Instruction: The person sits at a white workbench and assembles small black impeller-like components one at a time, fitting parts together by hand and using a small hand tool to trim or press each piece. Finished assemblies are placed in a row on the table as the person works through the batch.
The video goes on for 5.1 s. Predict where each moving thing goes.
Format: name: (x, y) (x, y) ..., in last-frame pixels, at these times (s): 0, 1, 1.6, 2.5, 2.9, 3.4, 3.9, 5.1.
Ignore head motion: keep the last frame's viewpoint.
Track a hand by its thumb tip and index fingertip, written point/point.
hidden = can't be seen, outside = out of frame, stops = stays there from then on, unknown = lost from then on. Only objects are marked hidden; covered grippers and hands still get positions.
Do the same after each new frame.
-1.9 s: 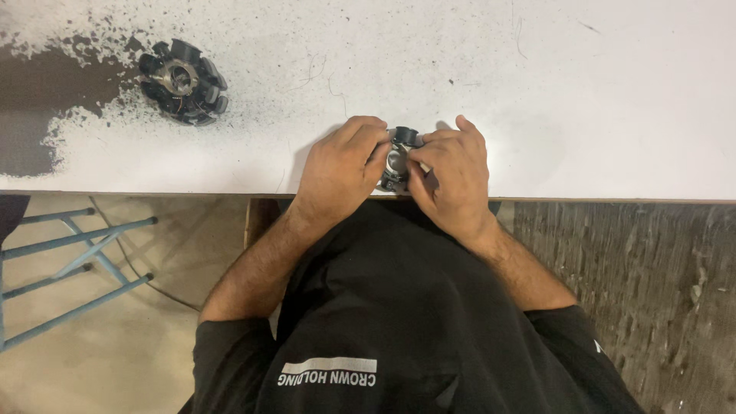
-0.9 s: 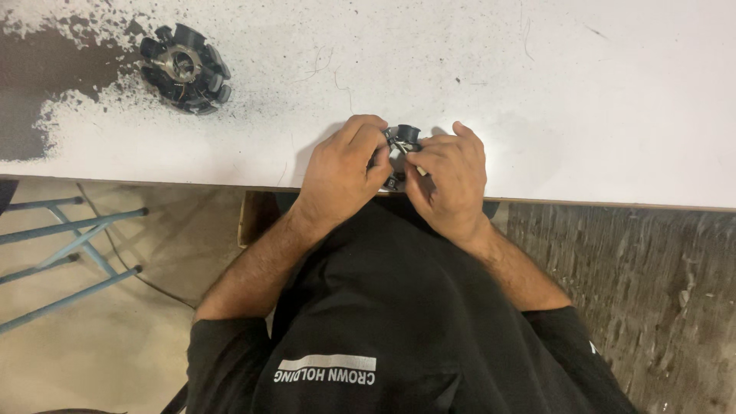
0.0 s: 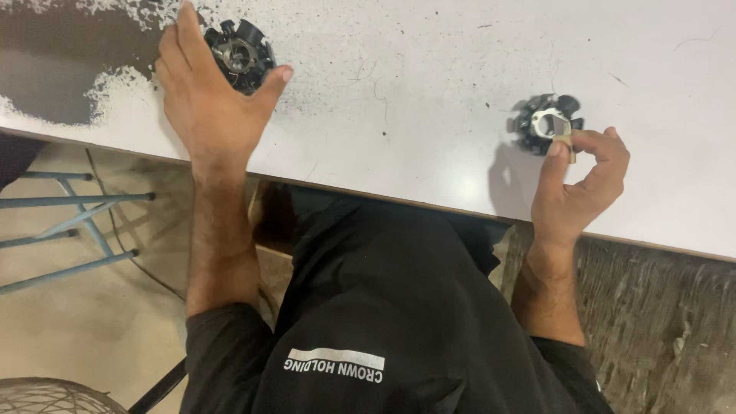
black stator ring with metal hub: (549, 124) (589, 112) stops
black stator ring with metal hub: (238, 55) (416, 162) (418, 163) stops
small blade with yellow taped grip: (566, 140) (452, 169) (448, 175) (443, 186) stops
left hand: (282, 83)/(195, 18) (410, 169)/(403, 160) (418, 170)/(424, 150) (424, 180)/(421, 168) (418, 172)/(410, 170) (417, 176)/(415, 165) (417, 176)/(415, 169) (419, 168)/(417, 158)
right hand: (551, 144)/(562, 141) (442, 169)/(450, 160) (441, 176)/(454, 163) (435, 181)/(443, 173) stops

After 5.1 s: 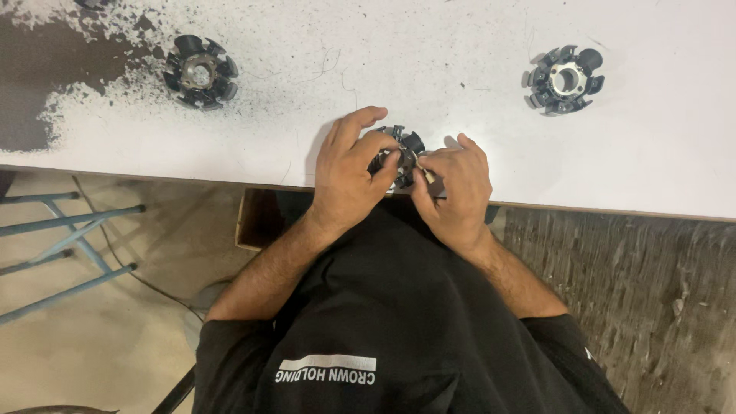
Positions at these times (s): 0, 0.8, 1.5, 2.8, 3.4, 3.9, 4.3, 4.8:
small blade with yellow taped grip: (425, 173) (429, 170) (422, 166) (429, 161) (425, 157) (420, 173) stops
left hand: (396, 156)/(392, 146) (396, 156)/(388, 155) (393, 150)/(386, 150) (384, 150)/(384, 138) (381, 157)/(379, 147) (385, 151)/(384, 142) (383, 156)/(381, 147) (384, 159)/(382, 152)

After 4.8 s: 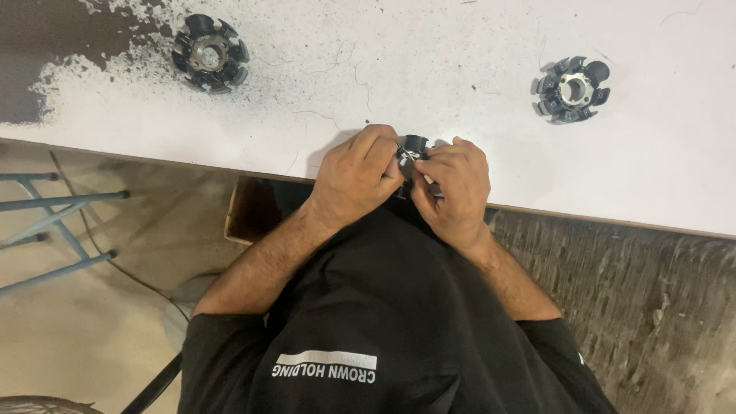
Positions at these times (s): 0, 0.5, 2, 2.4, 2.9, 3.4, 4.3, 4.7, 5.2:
black stator ring with metal hub: (408, 166) (488, 131) (524, 129) stops
black stator ring with metal hub: (209, 54) (209, 54) (400, 148) (402, 147) (401, 150) (396, 149) (395, 152) (399, 158) (404, 161)
small blade with yellow taped grip: (423, 175) (506, 131) (431, 162) (433, 160) (428, 165) (438, 162) (437, 153) (434, 159) (427, 172)
left hand: (390, 156)/(389, 149) (290, 69)/(213, 21) (399, 157)/(395, 149) (398, 147)/(392, 145) (399, 148)/(396, 138) (376, 127)/(365, 125) (385, 141)/(386, 130) (391, 143)/(390, 129) (386, 154)/(388, 141)
right hand: (415, 172)/(420, 163) (497, 130)/(506, 125) (419, 160)/(425, 150) (421, 160)/(428, 150) (417, 161)/(422, 152) (429, 160)/(437, 150) (421, 149)/(430, 140) (420, 156)/(427, 147) (413, 167)/(419, 159)

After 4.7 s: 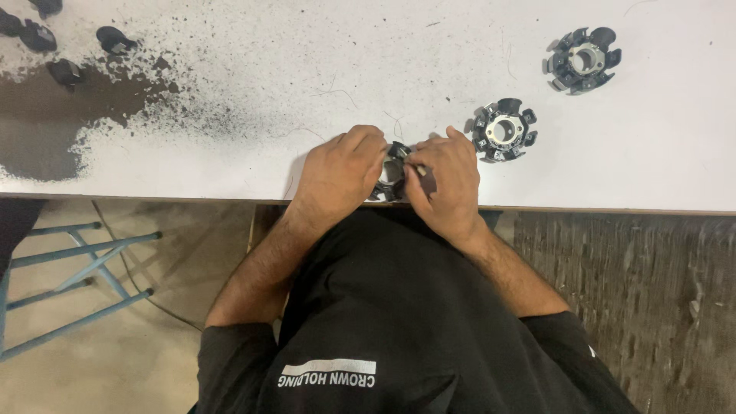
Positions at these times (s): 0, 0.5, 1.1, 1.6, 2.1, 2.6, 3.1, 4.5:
black stator ring with metal hub: (389, 171) (394, 174) (396, 171) (394, 167) (401, 167) (516, 101) (516, 117) hidden
small blade with yellow taped grip: (417, 168) (414, 181) (408, 176) (410, 172) (396, 48) stops
left hand: (382, 159)/(380, 146) (378, 169)/(378, 156) (374, 168)/(376, 162) (369, 161)/(370, 152) (310, 137)/(287, 109) (324, 129)/(303, 101) (318, 137)/(302, 114) (322, 128)/(308, 105)
right hand: (410, 167)/(414, 158) (406, 178)/(408, 170) (403, 176)/(405, 170) (407, 174)/(409, 165) (394, 182)/(411, 157) (480, 141)/(507, 121) (486, 137)/(516, 123) (551, 101)/(603, 51)

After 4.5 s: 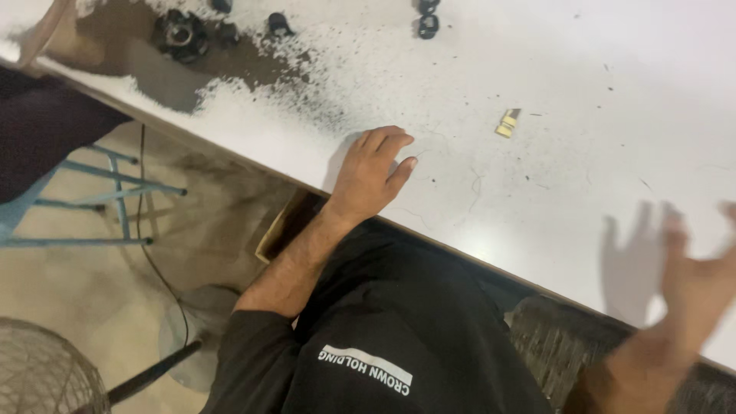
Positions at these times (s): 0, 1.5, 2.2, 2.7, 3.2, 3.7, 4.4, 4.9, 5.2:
left hand: (412, 163)/(409, 140) (348, 155)/(340, 153) (329, 161)/(318, 162) (331, 164)/(320, 163) (333, 172)/(323, 167) (359, 215)/(349, 161) (336, 247)/(369, 191) (328, 256)/(362, 200) (331, 254)/(365, 200)
right hand: (616, 221)/(676, 197) (496, 203)/(496, 179) (531, 225)/(536, 199) (539, 225)/(541, 201) (465, 253)/(467, 232) (452, 260)/(454, 246) (451, 261)/(453, 260) (436, 273)/(442, 264) (439, 258)/(442, 263)

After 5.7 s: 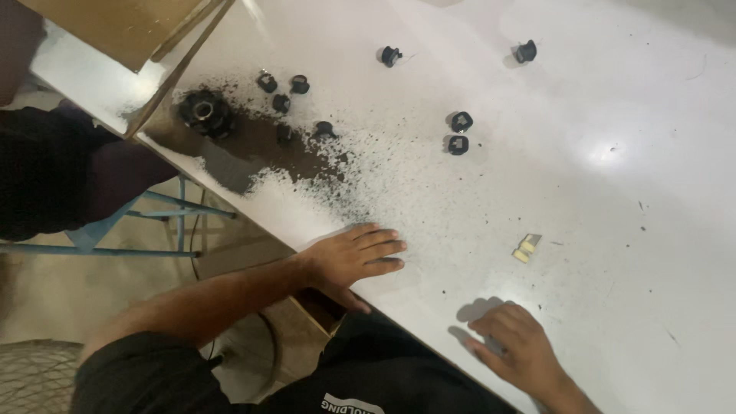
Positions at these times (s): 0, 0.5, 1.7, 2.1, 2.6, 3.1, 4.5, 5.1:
small blade with yellow taped grip: (527, 247) (527, 247) (527, 247) (527, 247) (536, 247) (536, 306) (510, 340) (505, 336)
black stator ring with metal hub: (204, 112) (204, 112) (279, 193) (393, 237) (419, 250) (427, 267) (461, 328) (464, 328)
left hand: (365, 311)/(399, 261) (383, 347)/(381, 301) (274, 171)/(269, 153) (386, 224)/(380, 178) (427, 288)/(420, 221) (435, 301)/(455, 245) (453, 366)/(454, 339) (451, 348)/(454, 342)
right hand: (469, 343)/(475, 323) (394, 384)/(395, 343) (492, 360)/(504, 347) (496, 355)/(507, 342) (516, 233)/(545, 238) (529, 304)/(540, 294) (498, 340)/(507, 342) (494, 339)/(502, 339)

